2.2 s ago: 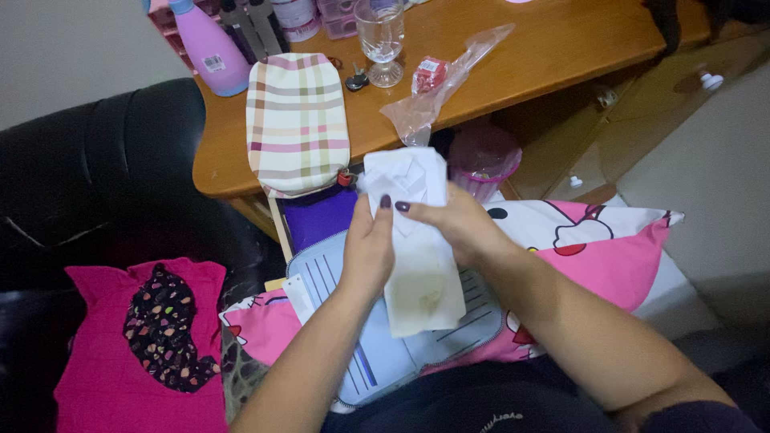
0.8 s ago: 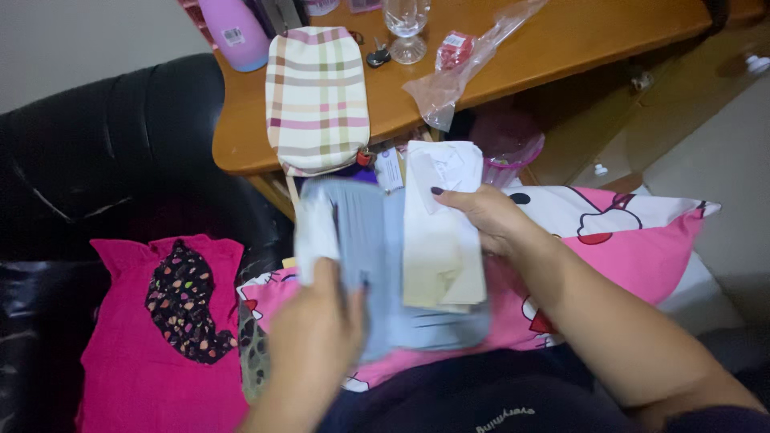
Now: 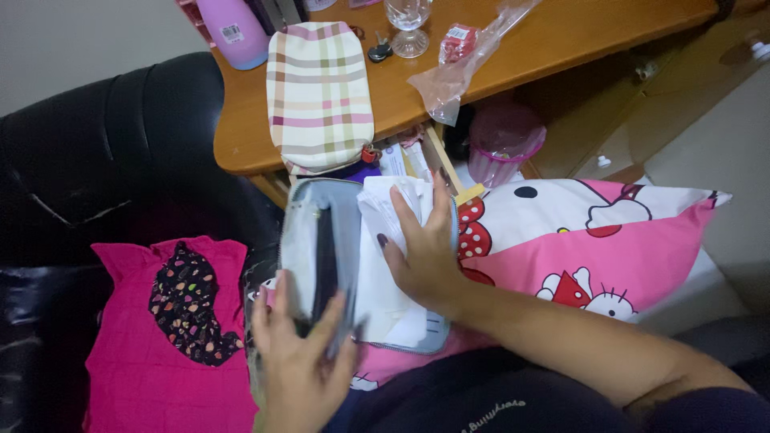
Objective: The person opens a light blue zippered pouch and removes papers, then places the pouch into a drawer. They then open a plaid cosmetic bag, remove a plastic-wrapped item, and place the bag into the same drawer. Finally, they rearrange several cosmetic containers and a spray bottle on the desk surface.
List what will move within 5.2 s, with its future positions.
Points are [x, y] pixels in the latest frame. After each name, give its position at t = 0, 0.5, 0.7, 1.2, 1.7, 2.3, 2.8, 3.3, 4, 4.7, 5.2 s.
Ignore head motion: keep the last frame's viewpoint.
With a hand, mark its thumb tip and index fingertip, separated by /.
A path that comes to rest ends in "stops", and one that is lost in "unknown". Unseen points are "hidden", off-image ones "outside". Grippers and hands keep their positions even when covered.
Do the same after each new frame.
light blue zippered pouch: [354, 265] [361, 262] [357, 271] [363, 272] [365, 264] [355, 256] [332, 276] [331, 252] stops
stack of folded white and cream papers: [392, 259] [404, 222] stops
white sheet with ID photocopy: hidden hidden hidden hidden hidden hidden [379, 213] [368, 255] [418, 288] [407, 276] [400, 268]
left hand: [353, 340]/[342, 295] [354, 335]/[352, 304] [306, 321]/[307, 303] [356, 323]/[329, 302] [340, 328]/[346, 292] [336, 322]/[347, 285] [280, 305]/[277, 277] [346, 295]/[318, 258] [364, 356]/[387, 339] [442, 350]/[441, 318] [454, 359]/[429, 304]
right hand: [389, 241]/[394, 191] [388, 305]/[375, 283] [388, 306]/[381, 282] [385, 291]/[369, 273] [389, 296]/[383, 266] [377, 285]/[375, 275] [419, 196]/[405, 199] [391, 235]/[388, 237] [452, 210]/[436, 207] [435, 232]/[428, 195] [409, 301]/[402, 228]

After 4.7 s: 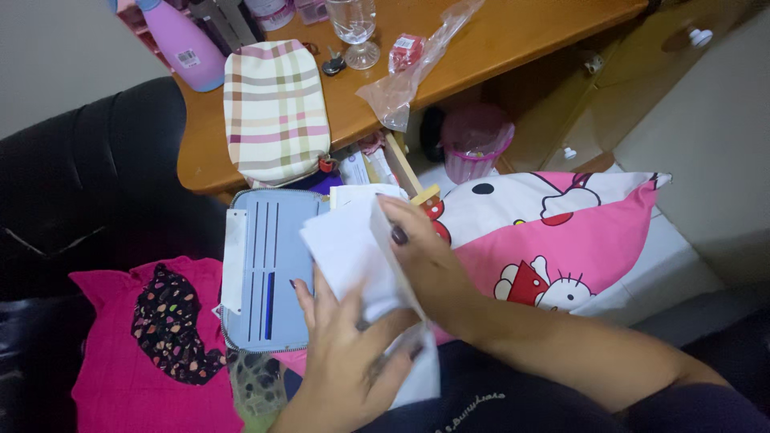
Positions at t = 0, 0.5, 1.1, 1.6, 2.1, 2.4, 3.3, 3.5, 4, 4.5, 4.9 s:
white sheet with ID photocopy: [367, 283] [370, 274] [398, 267] [391, 264] [429, 344] [395, 339] [368, 202] [371, 208] [442, 323] [457, 297] [437, 271]
left hand: [408, 352]/[406, 320] [428, 359]/[401, 307] [362, 322]/[313, 266] [309, 338]/[294, 279] [249, 361]/[237, 371] [222, 305]/[207, 321] [245, 262]/[298, 211] [326, 278]/[322, 252] [338, 299]/[336, 269] [353, 298]/[336, 275] [359, 327]/[348, 311]
right hand: [391, 236]/[379, 201] [377, 307]/[368, 235] [432, 240]/[400, 249] [463, 212]/[435, 195] [532, 318]/[432, 241] [512, 366]/[430, 288] [448, 195]/[433, 175] [466, 219]/[451, 205] [510, 263]/[495, 279] [506, 246]/[457, 200] [457, 205]/[452, 188]

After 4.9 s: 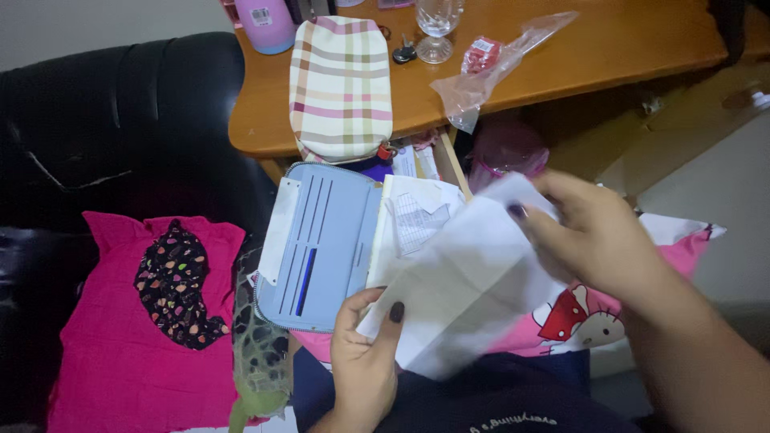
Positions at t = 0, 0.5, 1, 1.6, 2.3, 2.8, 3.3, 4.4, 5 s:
light blue zippered pouch: [327, 247] [327, 247] [327, 247] [330, 258] [350, 254] [357, 253] [370, 251] [350, 232] [352, 237]
white sheet with ID photocopy: [469, 279] [417, 266] [413, 275] [452, 227] stops
cream and blue perforated receipts: hidden hidden hidden hidden hidden hidden [410, 259] [397, 281] [454, 271]
left hand: [396, 314]/[386, 297] [427, 349]/[419, 297] [413, 359]/[402, 327] [330, 332]/[314, 308] [303, 312]/[291, 297] [335, 315]/[329, 310] [376, 326]/[362, 310] [348, 317]/[328, 299] [369, 317]/[364, 296]
right hand: [525, 218]/[519, 200] [383, 206]/[388, 173] [377, 265]/[366, 203] [379, 280]/[379, 232] [379, 302]/[380, 275] [377, 312]/[378, 274] [413, 252]/[406, 251] [412, 290]/[392, 276] [462, 291]/[438, 258]

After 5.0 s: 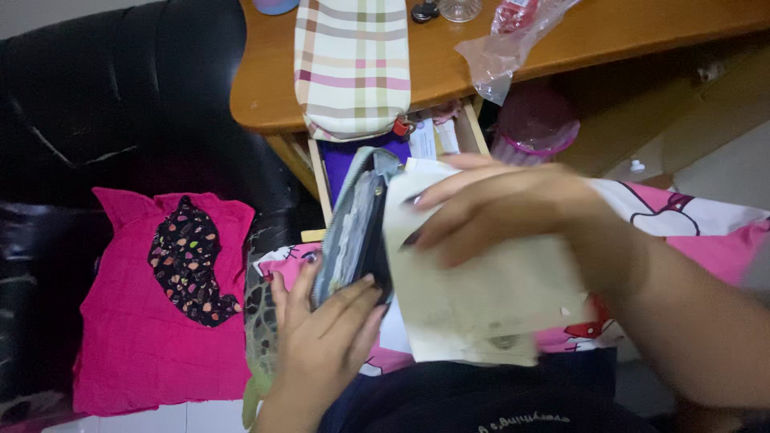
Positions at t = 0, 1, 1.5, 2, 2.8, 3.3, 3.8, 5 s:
light blue zippered pouch: [359, 229] [366, 249] [359, 254] [362, 254] [389, 255] [371, 250] [366, 253] [362, 251]
cream and blue perforated receipts: [479, 279] [386, 303] hidden hidden hidden hidden hidden hidden
left hand: [376, 316]/[372, 294] [344, 321]/[338, 302] [362, 324]/[324, 299] [364, 318]/[317, 297] [342, 304]/[332, 299] [335, 288]/[305, 289] [326, 287]/[306, 283] [357, 299]/[336, 254]
right hand: [488, 303]/[461, 264] [409, 305]/[410, 290] [379, 295]/[359, 269] [392, 307]/[402, 289] [424, 307]/[439, 283] [407, 326]/[393, 282] [406, 325]/[393, 287] [389, 325]/[361, 265]

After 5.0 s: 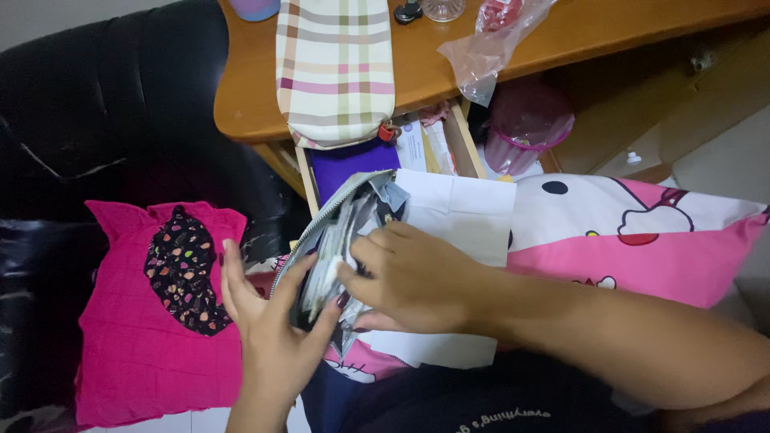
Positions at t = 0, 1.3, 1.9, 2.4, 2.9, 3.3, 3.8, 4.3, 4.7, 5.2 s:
light blue zippered pouch: [340, 255] [345, 257] [331, 237] [331, 246] [419, 248] [424, 245] [420, 260] [396, 193] [345, 171] [338, 170]
white sheet with ID photocopy: [455, 225] [455, 225] [455, 225] [455, 225] [484, 242] [487, 219] [480, 222] [451, 171] [401, 158] [385, 167]
left hand: [337, 304]/[313, 259] [319, 295]/[310, 270] [312, 291]/[280, 249] [301, 305]/[267, 247] [433, 324]/[416, 251] [406, 274]/[365, 229] [389, 262]/[400, 262] [365, 213]/[357, 170] [320, 214]/[323, 188] [332, 196]/[317, 157]
right hand: [367, 331]/[337, 270] [381, 328]/[364, 277] [477, 262]/[519, 195] [485, 255]/[487, 205] [491, 214]/[481, 197] [484, 229]/[461, 223] [469, 273]/[450, 255] [437, 187]/[431, 184] [370, 147]/[362, 143] [348, 149]/[345, 132]

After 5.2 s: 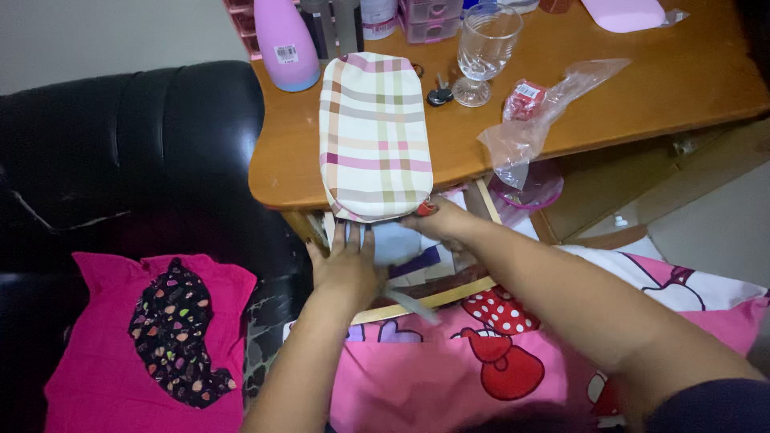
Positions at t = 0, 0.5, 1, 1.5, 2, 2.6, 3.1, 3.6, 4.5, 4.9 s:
white sheet with ID photocopy: [433, 241] [437, 224] stops
plaid cosmetic bag: [375, 136] [375, 136] [368, 134] [409, 257] [436, 304] [426, 384] [442, 334] [452, 319] [427, 350] [429, 367]
left hand: [383, 270]/[366, 229] [370, 253]/[346, 246] [346, 174]/[327, 160] [361, 343]/[369, 317] outside/[455, 391] outside/[338, 416] [403, 395]/[404, 370] [457, 404]/[382, 325] outside outside
right hand: [396, 221]/[390, 202] [413, 220]/[432, 185] [517, 258]/[506, 256] [477, 394]/[458, 292] outside/[479, 384] [668, 417]/[630, 350] outside/[487, 403] [562, 341]/[538, 319] [538, 384]/[521, 371] outside/[492, 399]

